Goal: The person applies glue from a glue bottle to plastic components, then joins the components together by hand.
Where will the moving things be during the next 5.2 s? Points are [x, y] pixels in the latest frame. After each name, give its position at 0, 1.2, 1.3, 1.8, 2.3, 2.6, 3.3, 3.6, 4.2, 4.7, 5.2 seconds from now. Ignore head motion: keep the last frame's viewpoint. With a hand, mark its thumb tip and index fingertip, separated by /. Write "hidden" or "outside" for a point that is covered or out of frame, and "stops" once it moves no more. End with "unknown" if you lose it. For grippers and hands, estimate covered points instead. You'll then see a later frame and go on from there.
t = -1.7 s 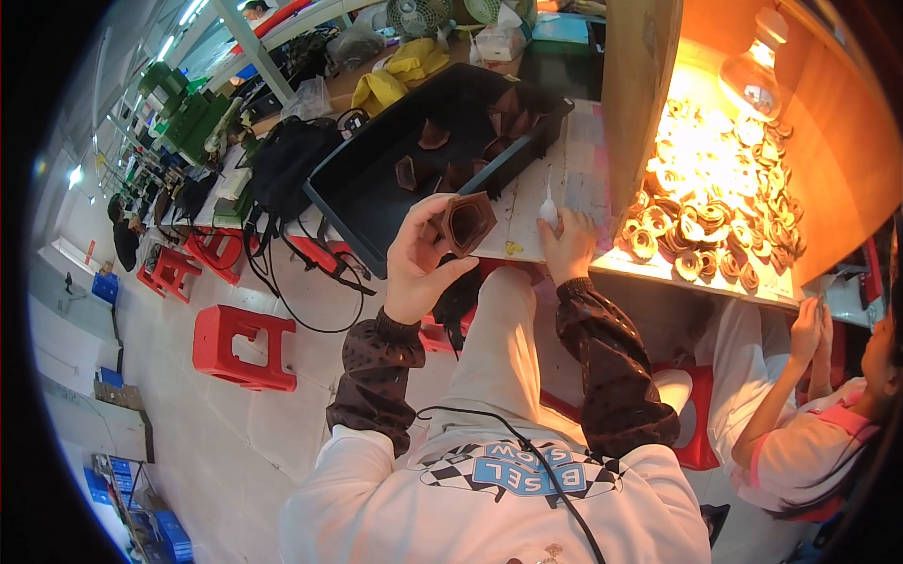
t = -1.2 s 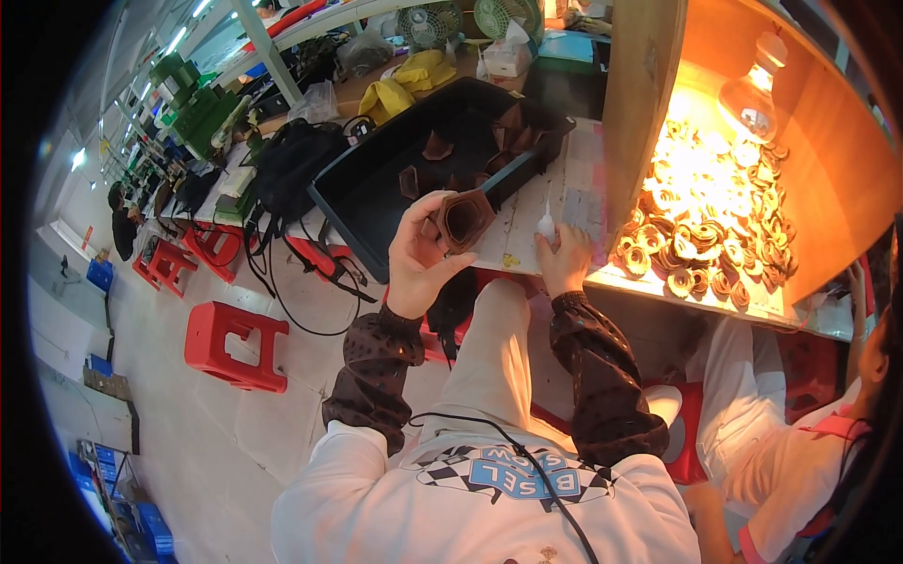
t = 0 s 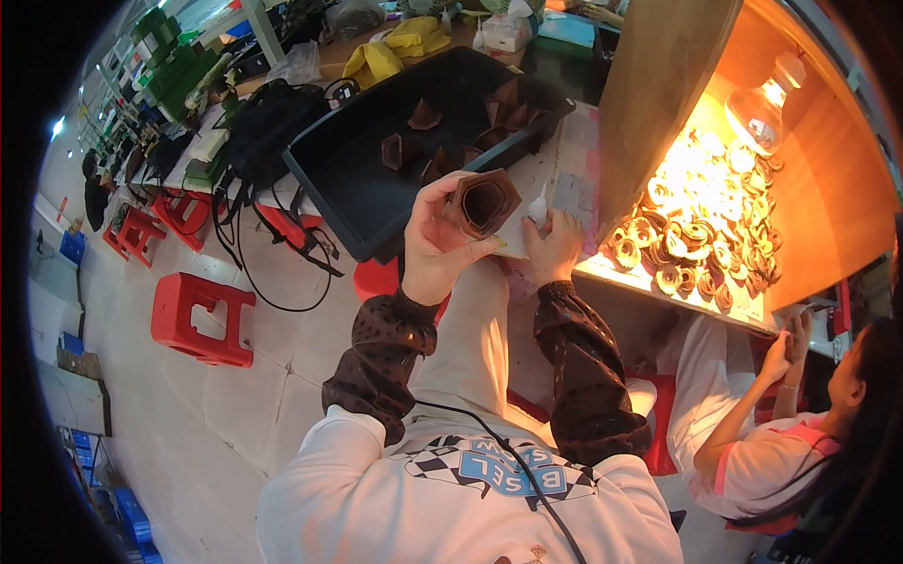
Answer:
brown faceted plastic cone: [485, 202] [504, 298] [513, 299] [576, 310] [577, 309] [583, 299] [584, 304] [579, 313] [571, 309] [521, 296] [498, 297]
left hand: [499, 249]/[462, 177] [506, 333]/[506, 273] [511, 335]/[515, 275] [559, 348]/[578, 279] [563, 345]/[581, 279] [567, 337]/[585, 267] [574, 339]/[581, 281] [580, 344]/[577, 300] [574, 339]/[566, 295] [534, 330]/[512, 280] [515, 331]/[491, 282]
right hand: [526, 223]/[544, 217] [556, 379]/[572, 370] [556, 378]/[573, 369] [565, 389]/[579, 385] [566, 393]/[582, 389] unknown

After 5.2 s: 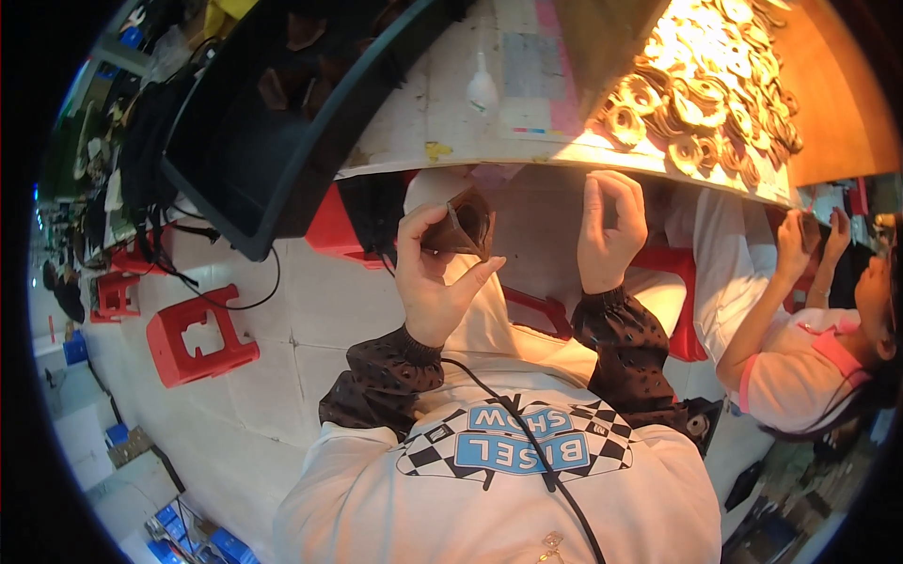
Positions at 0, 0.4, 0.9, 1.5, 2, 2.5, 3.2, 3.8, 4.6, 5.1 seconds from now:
brown faceted plastic cone: [460, 226] [457, 234] [417, 221] [515, 266] [528, 277] [526, 277] [527, 278] [526, 278] [528, 269] [480, 271]
white glue bottle with long nozzle: [483, 90] [483, 90] [486, 91] [642, 328] [646, 325] [639, 318] [635, 319] [637, 318] [637, 300] [600, 255]
left hand: [496, 263]/[445, 209] [495, 272]/[441, 219] [453, 261]/[391, 205] [529, 310]/[508, 244] [538, 320]/[529, 256] [536, 320]/[526, 258] [536, 321]/[526, 257] [535, 320]/[525, 256] [522, 306]/[516, 240] [431, 263]/[486, 244]
right hand: [588, 182]/[594, 176] [525, 151]/[555, 115] [460, 106]/[485, 74] [623, 334]/[632, 323] [629, 323]/[633, 324] [624, 317]/[624, 319] [623, 315]/[622, 318] [621, 315]/[623, 317] [651, 296]/[631, 291] [600, 258]/[585, 235]

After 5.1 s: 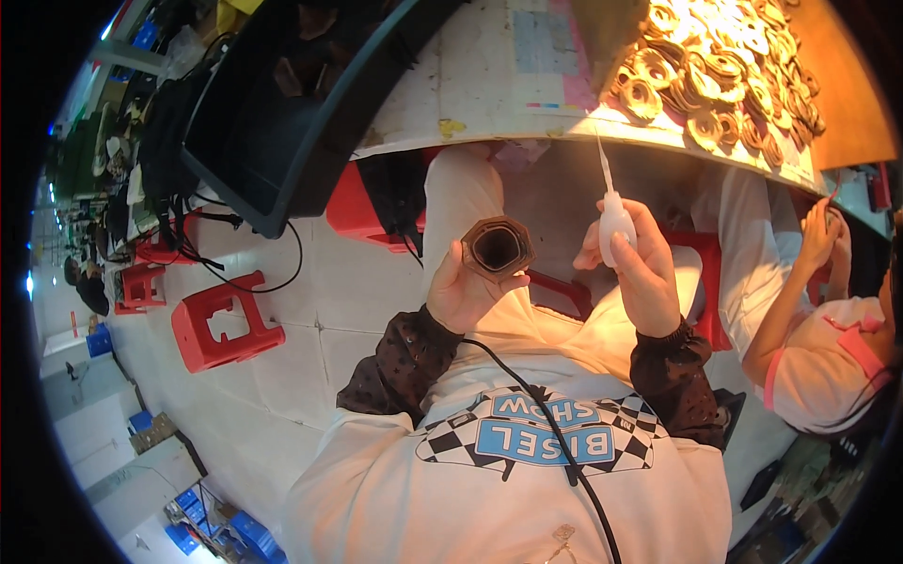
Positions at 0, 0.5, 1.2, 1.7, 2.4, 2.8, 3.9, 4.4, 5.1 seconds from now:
brown faceted plastic cone: [497, 248] [478, 236] [511, 225] [538, 226] [548, 233] [560, 254] [566, 263] stops
white glue bottle with long nozzle: [617, 230] [505, 55] [482, 40] stops
tan plastic ring insert: hidden hidden hidden hidden [653, 141] [588, 269] [571, 265] stops
left hand: [447, 240]/[504, 221] [435, 224]/[485, 208] [485, 205]/[517, 210] [516, 209]/[535, 208] [520, 215]/[553, 212] [542, 229]/[574, 238] [548, 235]/[579, 246] [549, 236]/[581, 249] [564, 252]/[579, 252]
right hand: [617, 233]/[602, 210] [490, 68]/[510, 48] [571, 118]/[589, 102] [722, 26]/[728, 41] [671, 173]/[670, 148] [604, 307]/[602, 279] [582, 298]/[578, 273] [582, 297]/[579, 272] [576, 301]/[569, 275]

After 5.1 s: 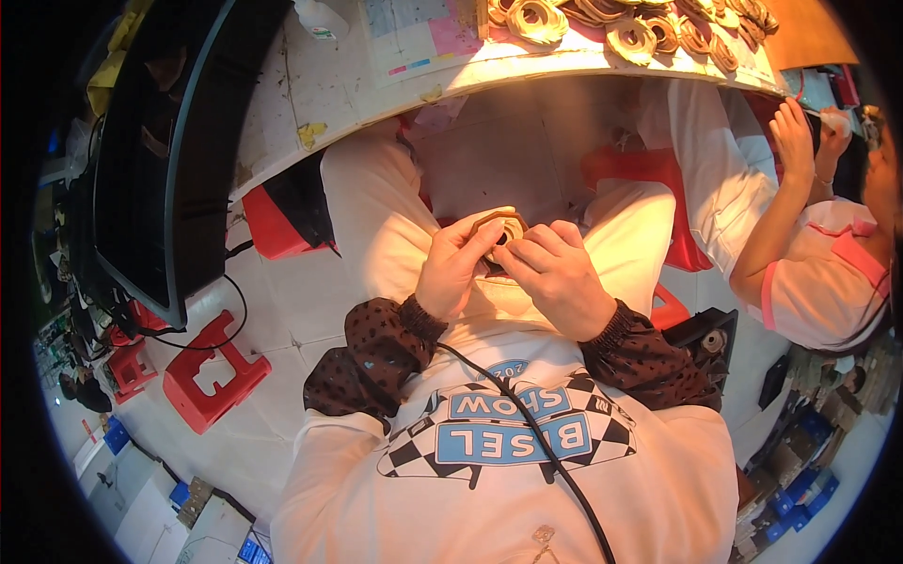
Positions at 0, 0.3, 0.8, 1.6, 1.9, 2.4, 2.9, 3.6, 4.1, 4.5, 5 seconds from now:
brown faceted plastic cone: [498, 238] [495, 240] [503, 262] [485, 245] [482, 245] [473, 242] [468, 236] [482, 251] [470, 245] stops
tan plastic ring insert: [502, 237] [498, 240] [506, 264] [488, 245] [485, 245] [475, 243] [469, 236] [482, 254] [471, 251] [476, 256] [473, 245]
left hand: [492, 222]/[511, 216] [493, 223]/[510, 215] [504, 245]/[521, 226] [488, 229]/[501, 220] [484, 227]/[492, 220] [470, 227]/[481, 223] [428, 210]/[475, 215] [473, 219]/[488, 218] [463, 217]/[470, 219] [473, 223]/[480, 227] [469, 220]/[477, 225]
right hand: [519, 275]/[503, 249] [528, 272]/[513, 247] [521, 252]/[534, 250] [492, 256]/[511, 244] [479, 258]/[502, 243] [467, 251]/[492, 238] [456, 231]/[482, 230] [485, 217]/[498, 233] [479, 220]/[490, 230] [485, 229]/[494, 243] [468, 255]/[490, 247]

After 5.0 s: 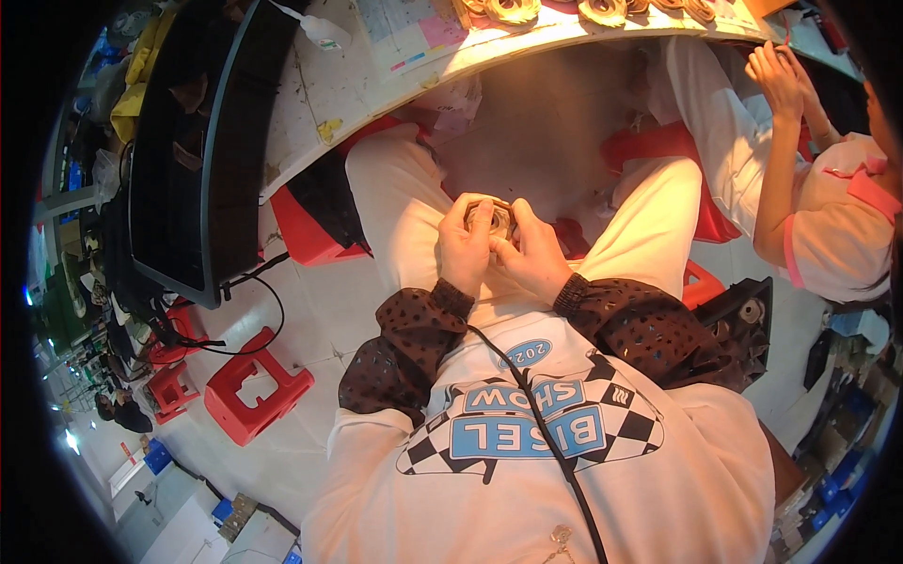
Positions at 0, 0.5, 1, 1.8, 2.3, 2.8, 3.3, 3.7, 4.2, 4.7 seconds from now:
brown faceted plastic cone: [491, 227] [508, 232] [512, 242] [502, 240] [514, 258] [513, 252] [501, 256] [485, 247] [497, 257] [501, 254]
tan plastic ring insert: [494, 226] hidden hidden [502, 240] [514, 258] [513, 255] [501, 259] [486, 249] [497, 257] [501, 254]
left hand: [487, 202]/[495, 206] [497, 216]/[505, 214] [504, 219]/[512, 219] [487, 231]/[502, 211] [505, 243]/[513, 229] [502, 241]/[507, 226] [486, 244]/[492, 232] [469, 236]/[468, 230] [485, 237]/[501, 230] [487, 237]/[505, 230]
right hand: [491, 237]/[511, 227] [507, 228]/[527, 229] [511, 233]/[527, 236] [517, 236]/[537, 256] [521, 256]/[543, 266] [520, 238]/[531, 249] [506, 243]/[510, 248] [498, 257]/[521, 249] [533, 239]/[532, 240] [527, 251]/[537, 265]

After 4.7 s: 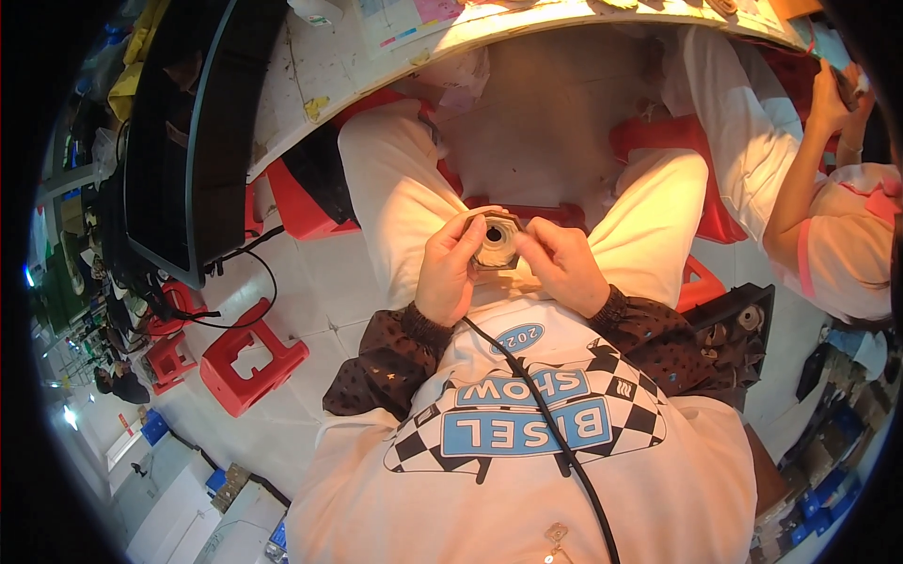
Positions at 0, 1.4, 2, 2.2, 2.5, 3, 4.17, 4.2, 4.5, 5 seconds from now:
brown faceted plastic cone: [492, 240] [639, 390] hidden hidden hidden hidden hidden hidden hidden hidden
white glue bottle with long nozzle: [316, 10] [316, 10] [316, 10] [316, 10] [316, 10] [343, 8] [640, 229] [646, 232] [633, 228] [656, 234]
brown faceted plastic cone: [178, 133] [178, 133] [178, 133] [174, 148] [220, 115] [173, 133] [499, 236] [501, 238] [523, 240] [525, 237]
left hand: [479, 221]/[499, 214] [575, 228]/[584, 232] [293, 208]/[314, 168] [151, 147]/[147, 128] [215, 125]/[201, 105] [144, 142]/[147, 120] [450, 216]/[496, 206] [451, 213]/[501, 208] [482, 196]/[542, 202] [466, 226]/[533, 213]
right hand: [519, 237]/[530, 252] [663, 386]/[654, 388] [676, 267]/[675, 269] [580, 169]/[579, 163] [371, 39]/outside [337, 30]/outside [635, 230]/[628, 214] [645, 229]/[637, 215] [649, 222]/[628, 219] [667, 231]/[648, 219]

